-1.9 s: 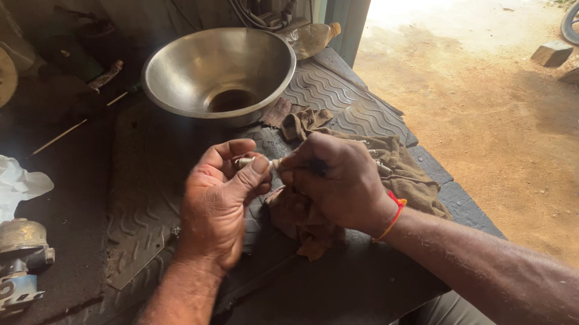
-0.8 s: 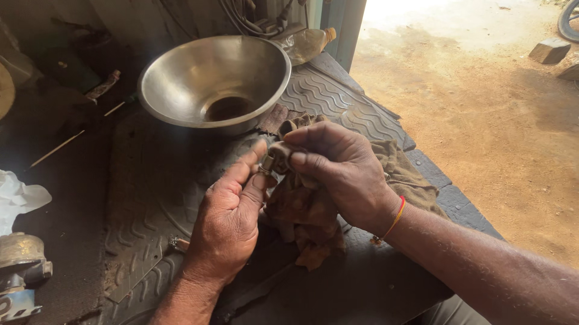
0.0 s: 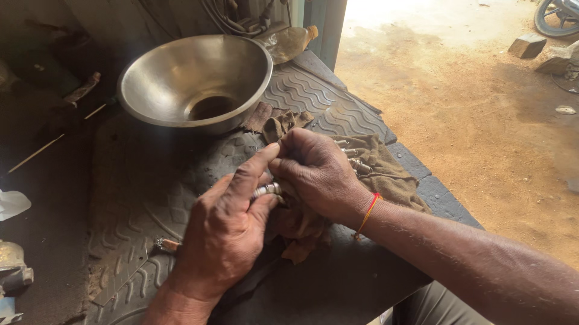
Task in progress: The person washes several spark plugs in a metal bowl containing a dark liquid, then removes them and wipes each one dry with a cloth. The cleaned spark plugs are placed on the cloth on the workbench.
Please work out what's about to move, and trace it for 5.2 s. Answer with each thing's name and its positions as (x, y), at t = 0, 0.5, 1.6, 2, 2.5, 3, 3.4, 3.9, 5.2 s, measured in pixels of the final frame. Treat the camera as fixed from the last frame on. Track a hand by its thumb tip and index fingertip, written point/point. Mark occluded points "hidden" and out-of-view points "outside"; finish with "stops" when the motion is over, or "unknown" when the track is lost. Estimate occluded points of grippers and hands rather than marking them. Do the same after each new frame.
white spark plug with blue stripes: (270, 189) (231, 164) (254, 172) (253, 175) (252, 178) (252, 177) (253, 176) (256, 172) (235, 172)
dirty brown rag: (301, 224) (300, 204) (291, 225) (286, 236) (292, 233) (292, 232) (288, 231) (290, 233) (293, 231)
left hand: (277, 194)/(274, 141) (232, 170)/(234, 153) (239, 165)/(252, 166) (247, 167)/(264, 174) (241, 165)/(255, 173) (260, 172)/(275, 176) (241, 167)/(259, 180) (247, 168)/(272, 174) (216, 161)/(239, 163)
right hand: (273, 161)/(277, 160) (298, 135)/(297, 133) (272, 169)/(279, 160) (262, 183)/(257, 169) (267, 182)/(261, 171) (270, 178)/(266, 166) (267, 182)/(265, 171) (271, 184)/(267, 172) (268, 191)/(266, 183)

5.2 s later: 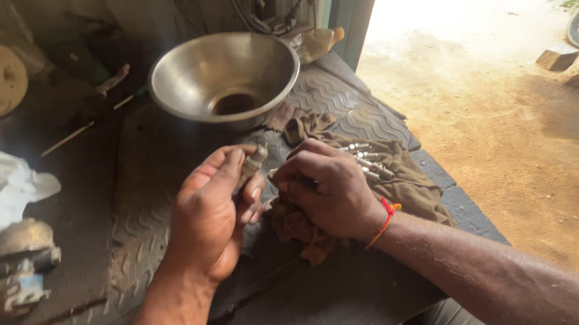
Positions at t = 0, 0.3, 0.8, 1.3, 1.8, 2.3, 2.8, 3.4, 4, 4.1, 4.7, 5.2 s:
white spark plug with blue stripes: (252, 164) (265, 176) (250, 178) (268, 182) (263, 171) (267, 172) (271, 177) (268, 170) (261, 166) (261, 168) (267, 166) (165, 181)
dirty brown rag: (305, 227) (305, 210) (307, 220) (302, 227) (308, 220) (308, 208) (306, 221) (308, 202) (300, 217) (300, 217) (300, 223) (291, 226)
left hand: (235, 151)/(256, 155) (254, 162)/(270, 167) (277, 175)/(276, 175) (270, 167)/(268, 191) (272, 171)/(264, 161) (263, 165)/(267, 180) (271, 160)/(264, 187) (266, 169)/(267, 166) (261, 171)/(261, 163) (261, 171)/(262, 164) (267, 171)/(264, 164) (161, 185)/(159, 176)
right hand: (282, 186)/(282, 178) (300, 150)/(296, 147) (290, 178)/(287, 170) (285, 188)/(290, 181) (293, 174)/(291, 164) (306, 150)/(306, 142) (282, 178)/(282, 169) (304, 144)/(302, 142) (282, 173)/(272, 158) (281, 174)/(272, 159) (279, 181)/(273, 171) (275, 194)/(270, 190)

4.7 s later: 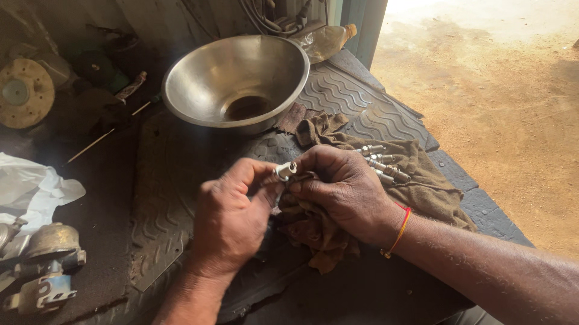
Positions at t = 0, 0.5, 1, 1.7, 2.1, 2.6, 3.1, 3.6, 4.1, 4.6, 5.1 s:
white spark plug with blue stripes: (280, 173) (187, 189) (184, 198) (170, 202) stops
white spark plug with metal thread: (387, 170) (387, 170) (387, 170) hidden hidden (387, 106) (260, 146) (268, 157) (281, 158) (285, 159) (280, 158)
dirty brown rag: (317, 228) (307, 232) (312, 234) hidden hidden hidden (330, 207) (322, 229) (329, 220) (328, 224) (328, 231)
left hand: (281, 179)/(278, 172) (183, 195)/(181, 186) (176, 209)/(168, 193) (405, 154)/(410, 165) (401, 168)/(415, 166) (393, 102)/(388, 94) (243, 137)/(245, 130) (273, 150)/(271, 155) (281, 157)/(284, 156) (273, 151)/(273, 150) (263, 146)/(266, 145)
right hand: (294, 187)/(287, 177) (290, 201)/(284, 197) (295, 209)/(287, 205) (294, 226)/(281, 212) (298, 237)/(282, 217) (292, 220)/(275, 203) (329, 144)/(322, 136) (296, 175)/(291, 162) (308, 157)/(309, 159) (301, 162)/(302, 162) (300, 174)/(300, 170)

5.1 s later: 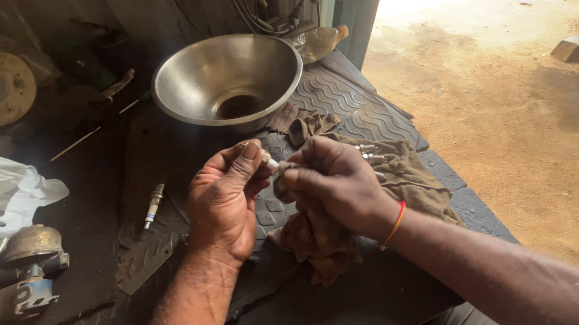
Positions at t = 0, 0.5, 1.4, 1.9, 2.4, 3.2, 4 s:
white spark plug with metal thread: (268, 161) (272, 162) (268, 167) (271, 169) (275, 170) stops
dirty brown rag: (317, 235) (313, 241) (313, 237) (315, 227) (318, 224) (319, 214) (313, 218)
left hand: (250, 148)/(253, 147) (260, 156)/(281, 150) (268, 159)/(273, 175) (278, 162)/(281, 173) (260, 153)/(271, 158) (261, 153)/(270, 149) (269, 154)/(270, 144)
right hand: (288, 176)/(288, 173) (281, 179)/(277, 180) (282, 191)/(275, 173) (289, 166)/(293, 170) (301, 156)/(293, 153) (316, 137)/(306, 142) (291, 155)/(286, 162)

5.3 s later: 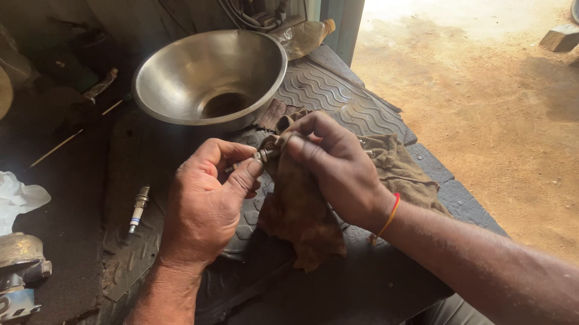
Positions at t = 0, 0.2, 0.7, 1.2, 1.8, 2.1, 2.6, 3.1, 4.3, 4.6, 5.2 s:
white spark plug with metal thread: (259, 157) (262, 163) (260, 163) (259, 162) (255, 167) (271, 167) (252, 164) (257, 157) (252, 168) (263, 169) (259, 169)
dirty brown rag: (303, 212) (301, 225) (298, 229) (301, 204) (306, 217) (308, 219) (306, 199) (295, 217) (302, 209) (309, 221) (307, 204)
left hand: (259, 161)/(257, 159) (258, 163)/(257, 165) (264, 165)/(273, 189) (268, 166)/(267, 148) (266, 170)/(271, 161) (265, 165)/(277, 186) (261, 172)/(264, 155) (266, 172)/(267, 145) (263, 168)/(249, 165) (267, 174)/(257, 167) (272, 174)/(269, 168)
right hand: (293, 145)/(286, 141) (277, 170)/(280, 157) (289, 168)/(290, 160) (302, 127)/(300, 125) (279, 173)/(285, 163) (281, 172)/(288, 161) (302, 139)/(304, 134) (278, 164)/(276, 158) (284, 154)/(278, 152) (277, 170)/(277, 163) (287, 144)/(287, 154)

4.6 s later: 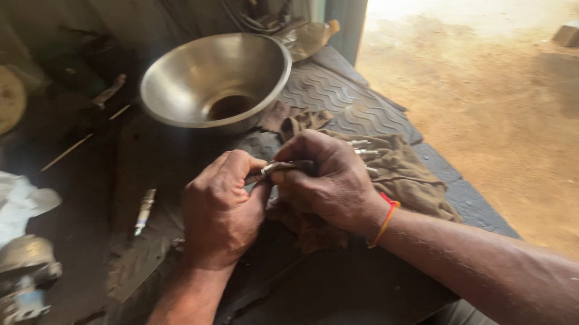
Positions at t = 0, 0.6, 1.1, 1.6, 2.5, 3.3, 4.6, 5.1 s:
white spark plug with metal thread: (262, 172) (258, 172) (255, 172) (262, 176) hidden hidden (262, 156) (276, 164)
dirty brown rag: (309, 224) (307, 207) (301, 214) (305, 217) (307, 221) (301, 219) (301, 208) (304, 211)
left hand: (267, 177)/(256, 171) (271, 178)/(268, 171) (261, 173)/(249, 165) (272, 180)/(268, 164) (274, 175)/(271, 174) (266, 163)/(264, 166) (248, 156)/(261, 148) (267, 162)/(277, 155)
right hand: (277, 173)/(276, 166) (286, 147)/(287, 157) (280, 155)/(270, 153) (275, 157)/(283, 157) (279, 162)/(282, 159) (275, 157)/(277, 152) (286, 148)/(281, 145) (287, 147)/(281, 146)

